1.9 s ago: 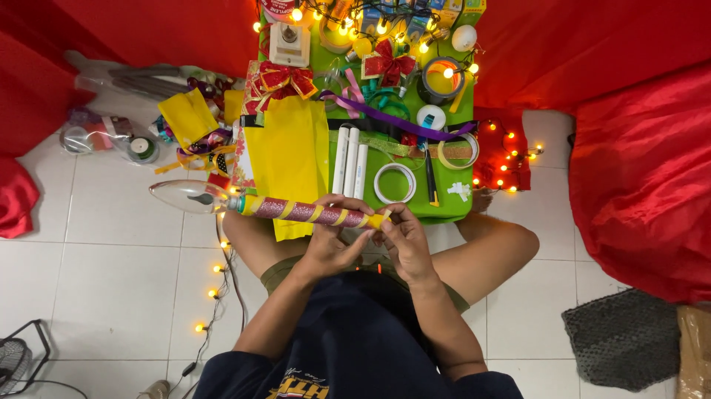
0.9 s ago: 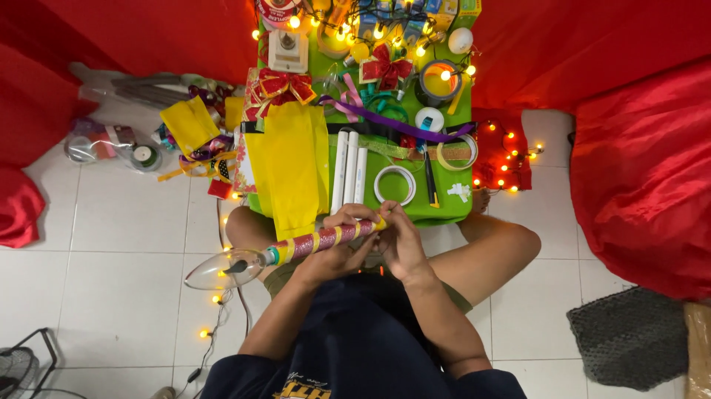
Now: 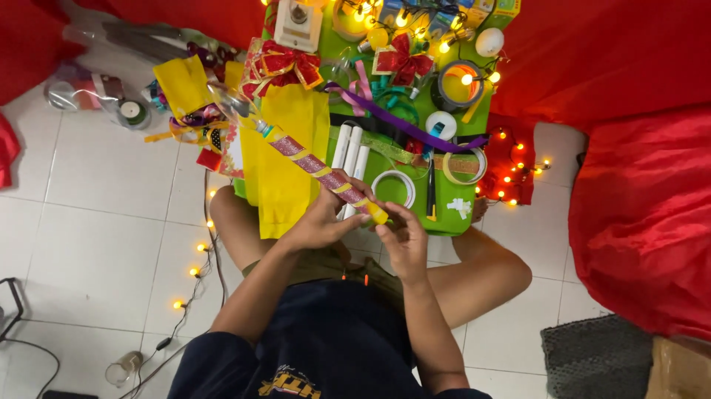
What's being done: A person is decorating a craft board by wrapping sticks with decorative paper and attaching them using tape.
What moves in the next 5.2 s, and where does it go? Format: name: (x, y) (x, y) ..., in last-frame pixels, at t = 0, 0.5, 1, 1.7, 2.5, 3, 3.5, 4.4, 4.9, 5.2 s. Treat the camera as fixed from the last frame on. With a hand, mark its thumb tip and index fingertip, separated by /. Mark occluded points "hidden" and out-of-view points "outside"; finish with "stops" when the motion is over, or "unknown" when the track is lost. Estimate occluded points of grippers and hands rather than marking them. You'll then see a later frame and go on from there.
pink glitter candle stick with yellow spiral and bulb: (302, 157) (348, 145) (365, 140) (353, 138) (378, 181) (360, 142) (367, 164) (296, 176) (298, 180) (304, 167)
left hand: (362, 217)/(349, 183) (392, 213)/(384, 181) (401, 212)/(380, 169) (368, 186)/(360, 154) (365, 229)/(374, 199) (376, 194)/(361, 157) (334, 143)/(339, 128) (244, 143)/(259, 116) (250, 141)/(271, 117) (309, 201)/(325, 155)
right hand: (377, 229)/(386, 205) (403, 219)/(404, 204) (406, 215)/(402, 202) (392, 219)/(385, 205) (399, 172)/(387, 151) (366, 214)/(367, 200) (377, 234)/(371, 218) (347, 238)/(338, 224) (358, 240)/(340, 241) (352, 232)/(332, 231)

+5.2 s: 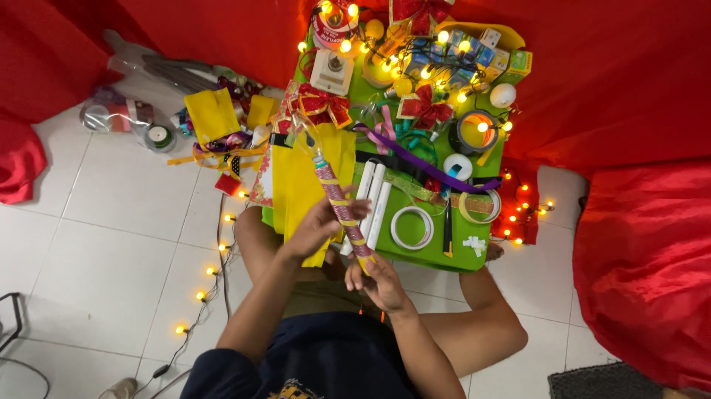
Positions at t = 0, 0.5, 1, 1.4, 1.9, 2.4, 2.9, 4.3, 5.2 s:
pink glitter candle stick with yellow spiral and bulb: (336, 195) (297, 198) (296, 201) (326, 182) (330, 180) (334, 188) stops
red bow with gold trim: (324, 105) (324, 105) (318, 100) (404, 134) (427, 206) (423, 243) (426, 244) (428, 257) (380, 232)
left hand: (337, 227)/(353, 184) (316, 218)/(318, 197) (313, 222)/(311, 204) (330, 210)/(320, 199) (333, 200)/(318, 182) (381, 233)/(399, 218) (414, 253)/(407, 237) (409, 264)/(405, 250) (371, 244)/(361, 227)
right hand: (369, 260)/(349, 258) (348, 171)/(352, 156) (356, 104)/(354, 103) (415, 156)/(416, 154) (434, 227)/(436, 224) (429, 259)/(429, 255) (424, 258)/(427, 251) (457, 253)/(457, 251) (485, 247)/(484, 244)

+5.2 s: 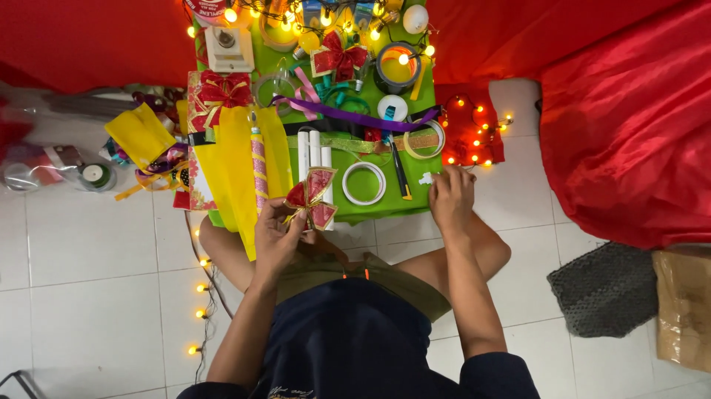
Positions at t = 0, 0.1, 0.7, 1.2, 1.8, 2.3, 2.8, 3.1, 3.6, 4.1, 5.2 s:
red bow with gold trim: (312, 201) (312, 200) (317, 203) (343, 220) (306, 183) (286, 172) stops
yellow masking tape roll: (423, 139) (423, 139) (423, 139) (423, 139) (423, 139) (423, 139) (421, 139) (430, 152) (371, 210) (367, 205) (391, 203)
black polka-dot ribbon: hidden hidden hidden hidden hidden hidden (420, 117) (396, 150) (349, 217) (317, 227) (285, 121)
left hand: (310, 216)/(296, 202) (311, 216)/(298, 203) (311, 212)/(301, 204) (337, 228)/(330, 216) (294, 187)/(284, 163) (300, 201)/(301, 191) (319, 222)/(321, 213) (331, 235)/(337, 230) (332, 230)/(322, 196) (308, 225)/(327, 209) (328, 200)/(326, 185)
right hand: (435, 180)/(432, 178) (434, 183)/(430, 179) (430, 191)/(427, 183) (348, 228)/(349, 210) (365, 215)/(366, 202) (366, 208)/(370, 196) (418, 161)/(416, 149) (425, 170)/(431, 150) (399, 216)/(388, 201) (375, 221)/(380, 206) (401, 219)/(403, 208)

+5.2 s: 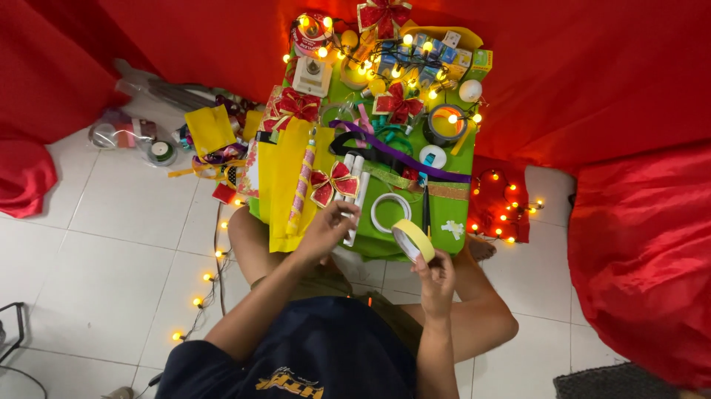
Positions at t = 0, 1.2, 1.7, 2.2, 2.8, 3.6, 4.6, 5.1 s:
yellow masking tape roll: (412, 241) (388, 249) (369, 248) (364, 242) (365, 244) (360, 229) (374, 249) (371, 248)
left hand: (356, 221)/(358, 207) (357, 286)/(368, 222) (349, 252)/(358, 232) (344, 244)/(349, 224) (350, 240)/(349, 213) (354, 254)/(353, 225) (354, 247)/(357, 240) (351, 243)/(353, 239)
right hand: (418, 258)/(422, 249) (402, 240)/(401, 221) (387, 263)/(395, 239) (368, 267)/(385, 240) (369, 262)/(378, 253) (367, 259)/(385, 241) (367, 267)/(377, 255) (362, 266)/(369, 255)

